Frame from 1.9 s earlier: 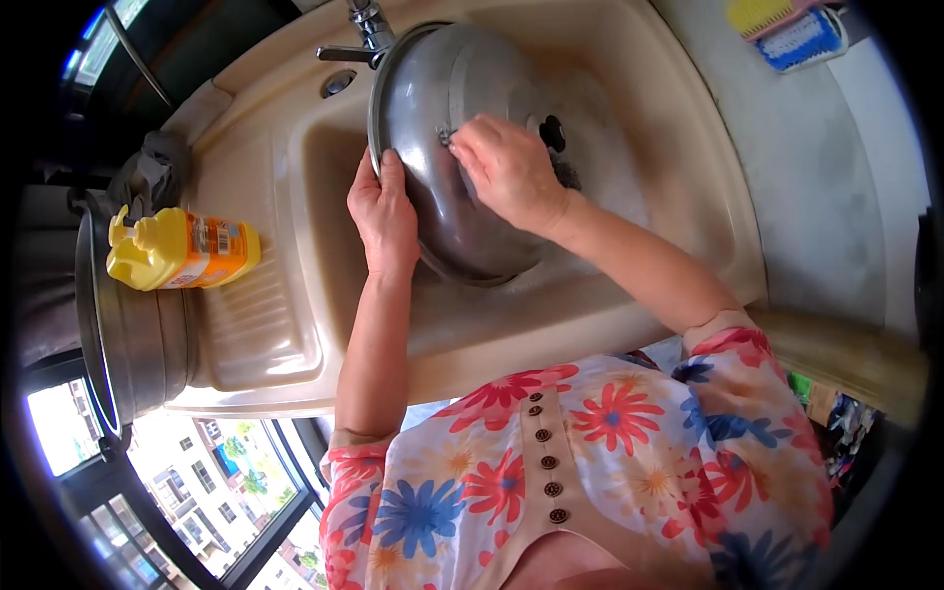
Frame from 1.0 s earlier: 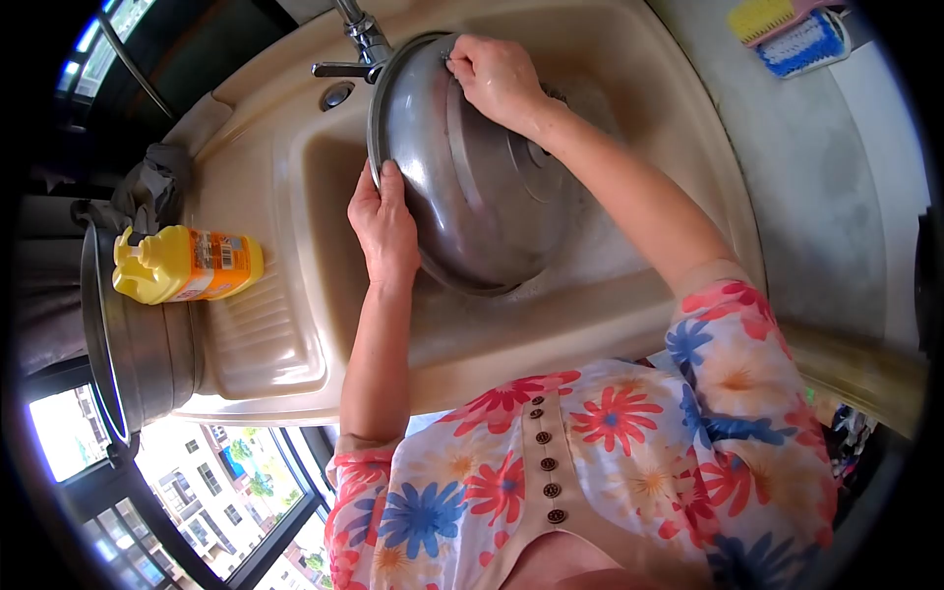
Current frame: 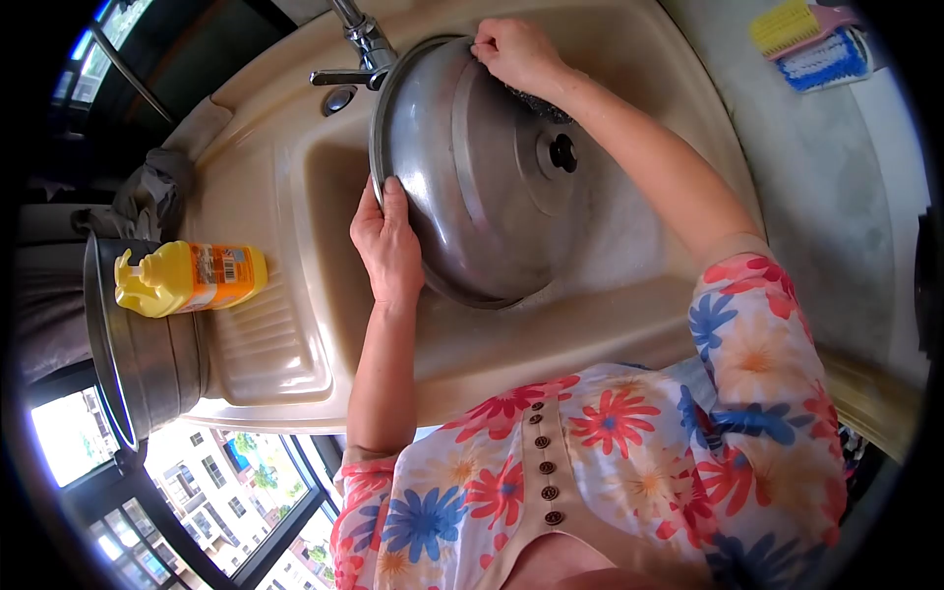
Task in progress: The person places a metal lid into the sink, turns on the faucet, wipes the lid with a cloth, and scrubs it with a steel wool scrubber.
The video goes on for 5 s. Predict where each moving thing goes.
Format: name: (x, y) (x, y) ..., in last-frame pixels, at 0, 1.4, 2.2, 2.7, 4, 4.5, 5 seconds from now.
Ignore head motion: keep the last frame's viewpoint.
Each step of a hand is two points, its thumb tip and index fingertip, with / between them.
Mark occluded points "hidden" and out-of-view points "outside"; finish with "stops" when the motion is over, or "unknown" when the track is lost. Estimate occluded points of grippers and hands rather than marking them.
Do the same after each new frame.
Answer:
steel wool scrubber: (531, 97) (524, 88) (529, 92) (613, 193) (505, 110) (538, 103) (530, 75)
right hand: (472, 49)/(480, 52) (479, 49)/(486, 50) (455, 68)/(467, 66) (592, 145)/(597, 143) (438, 97)/(451, 94) (475, 49)/(485, 50) (461, 87)/(468, 82)

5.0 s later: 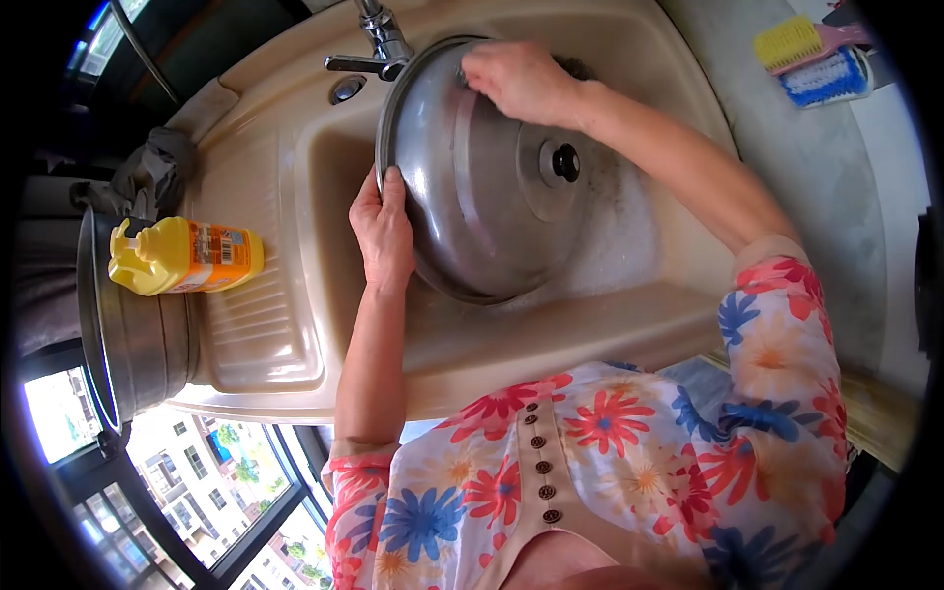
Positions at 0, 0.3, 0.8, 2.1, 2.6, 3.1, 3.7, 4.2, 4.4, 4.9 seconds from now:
large domed metal lid with black knob: (481, 170) (481, 169) (480, 168) (483, 176) (480, 175) (477, 173) (494, 155) (508, 179) (499, 186) (482, 184)
steel wool scrubber: (543, 75) (545, 70) (528, 86) (532, 122) (535, 131) (532, 204) (545, 111) (562, 112) (554, 115) (518, 136)
left hand: (394, 166)/(404, 156) (392, 163)/(402, 152) (393, 169)/(402, 156) (395, 160)/(405, 149) (392, 162)/(404, 152) (388, 164)/(400, 154) (439, 219)/(441, 199) (415, 142)/(430, 143) (408, 143)/(422, 147) (392, 147)/(411, 154)
right hand: (474, 82)/(482, 78) (475, 70)/(482, 66) (463, 93)/(471, 85) (459, 120)/(465, 111) (455, 139)/(465, 134) (459, 226)/(467, 227) (463, 95)/(475, 93) (517, 75)/(528, 73) (466, 125)/(476, 119) (448, 161)/(451, 152)

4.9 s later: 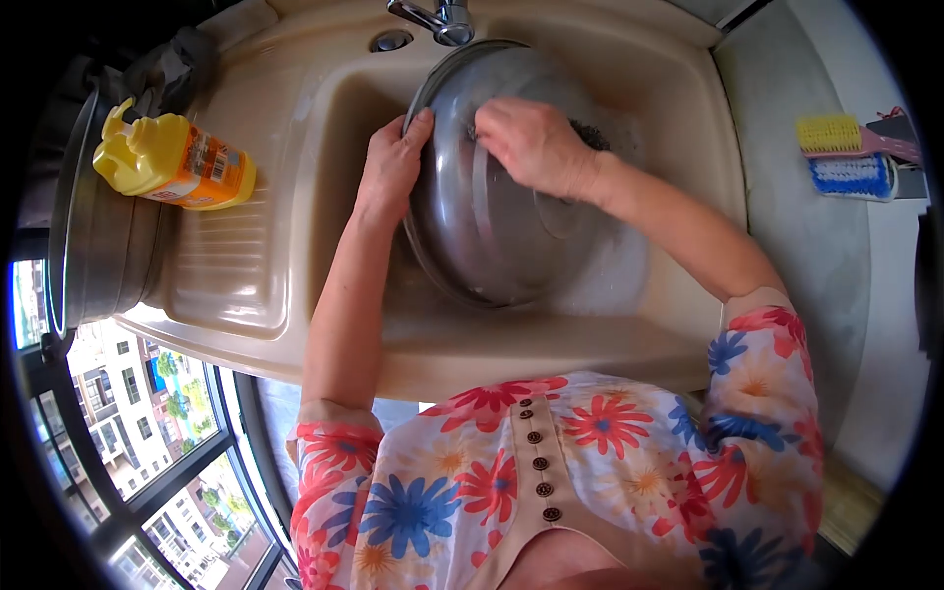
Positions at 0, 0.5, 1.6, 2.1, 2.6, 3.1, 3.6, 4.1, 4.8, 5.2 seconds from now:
steel wool scrubber: (561, 136) (565, 103) (574, 63) (569, 71) (562, 85) (588, 66) (592, 68) (574, 86) (587, 71) (590, 74)
right hand: (483, 138)/(490, 130) (520, 69)/(534, 67) (522, 72)/(519, 66) (507, 94)/(504, 91) (499, 110)/(492, 104) (529, 73)/(524, 71) (526, 80)/(524, 77) (505, 115)/(500, 112) (526, 79)/(523, 74) (539, 70)/(534, 64)

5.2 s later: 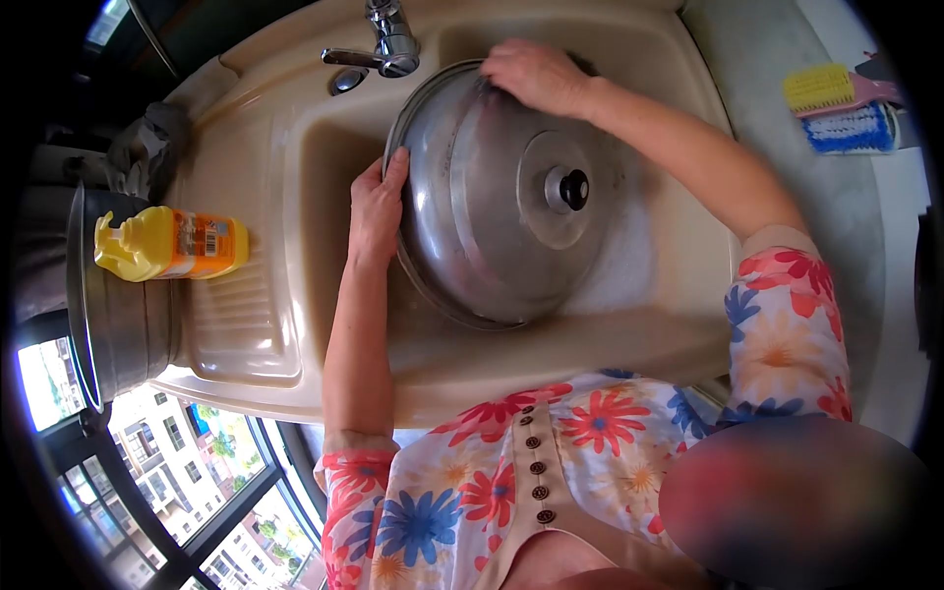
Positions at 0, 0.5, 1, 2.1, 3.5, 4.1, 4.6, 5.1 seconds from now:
large domed metal lid with black knob: (496, 193) (490, 189) (486, 192) (532, 175) (471, 210) (466, 206) (473, 207) (478, 208)
steel wool scrubber: (550, 71) (624, 221) (510, 115) (675, 104) (513, 237) (512, 220) (525, 158) (534, 108)
left hand: (403, 148)/(418, 158) (390, 154)/(406, 161) (389, 156)/(406, 163) (415, 172)/(435, 166) (369, 185)/(375, 158) (375, 191)/(371, 158) (380, 189)/(376, 159) (385, 189)/(379, 156)
right hand: (496, 79)/(490, 74) (602, 178)/(601, 177) (442, 172)/(440, 165) (624, 59)/(617, 54) (475, 231)/(479, 223) (467, 201)/(477, 197) (478, 115)/(480, 116) (488, 79)/(481, 72)

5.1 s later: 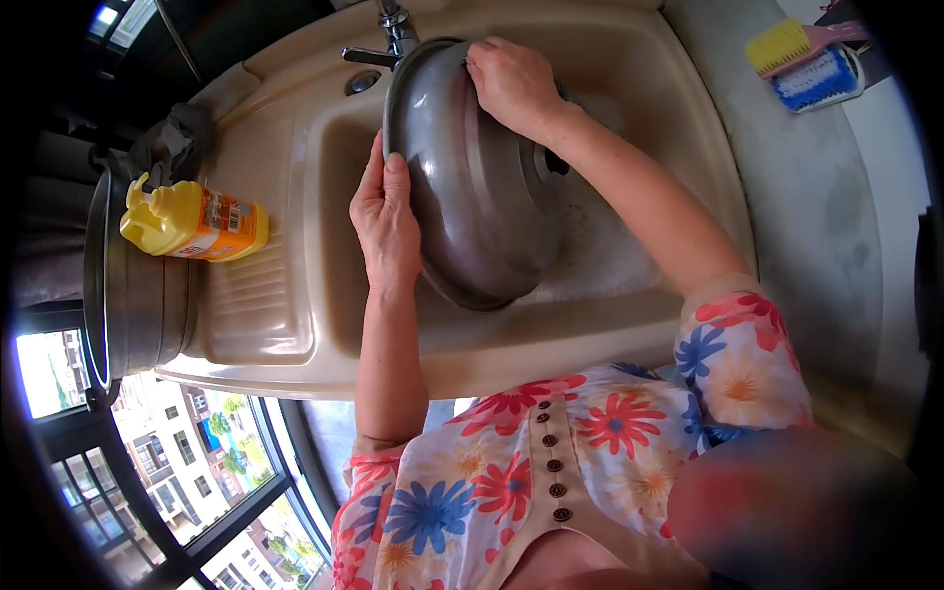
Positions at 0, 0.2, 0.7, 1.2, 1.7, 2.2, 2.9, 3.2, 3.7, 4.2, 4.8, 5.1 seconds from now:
steel wool scrubber: (522, 91) (519, 129) hidden hidden hidden (508, 134) (506, 141) (520, 91) (515, 142) (507, 153) (499, 67) (498, 87)
right hand: (481, 69)/(475, 64) (476, 120)/(469, 114) (470, 109)/(472, 109) (481, 59)/(485, 61) (469, 87)/(474, 90) (466, 114)/(469, 118) (475, 137)/(477, 133) (473, 69)/(480, 72) (463, 122)/(469, 125) (459, 134)/(465, 138) (449, 42)/(454, 46) (450, 53)/(455, 55)

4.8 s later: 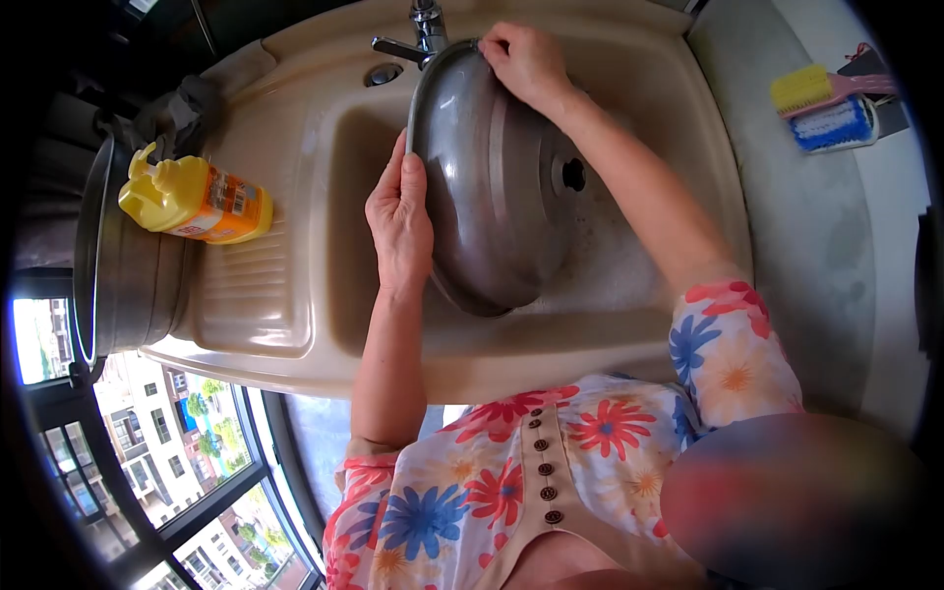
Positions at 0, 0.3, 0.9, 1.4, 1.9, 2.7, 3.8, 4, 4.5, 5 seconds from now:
steel wool scrubber: (531, 77) (530, 97) (525, 151) (527, 117) (550, 92) (555, 90) (553, 92) (609, 162) (606, 151) (574, 86)
right hand: (485, 45)/(489, 49) (485, 56)/(489, 59) (466, 133)/(471, 133) (468, 94)/(470, 93) (500, 54)/(500, 56) (485, 50)/(491, 53) (518, 52)/(519, 54) (590, 114)/(594, 116) (587, 116)/(588, 112) (560, 37)/(552, 42)

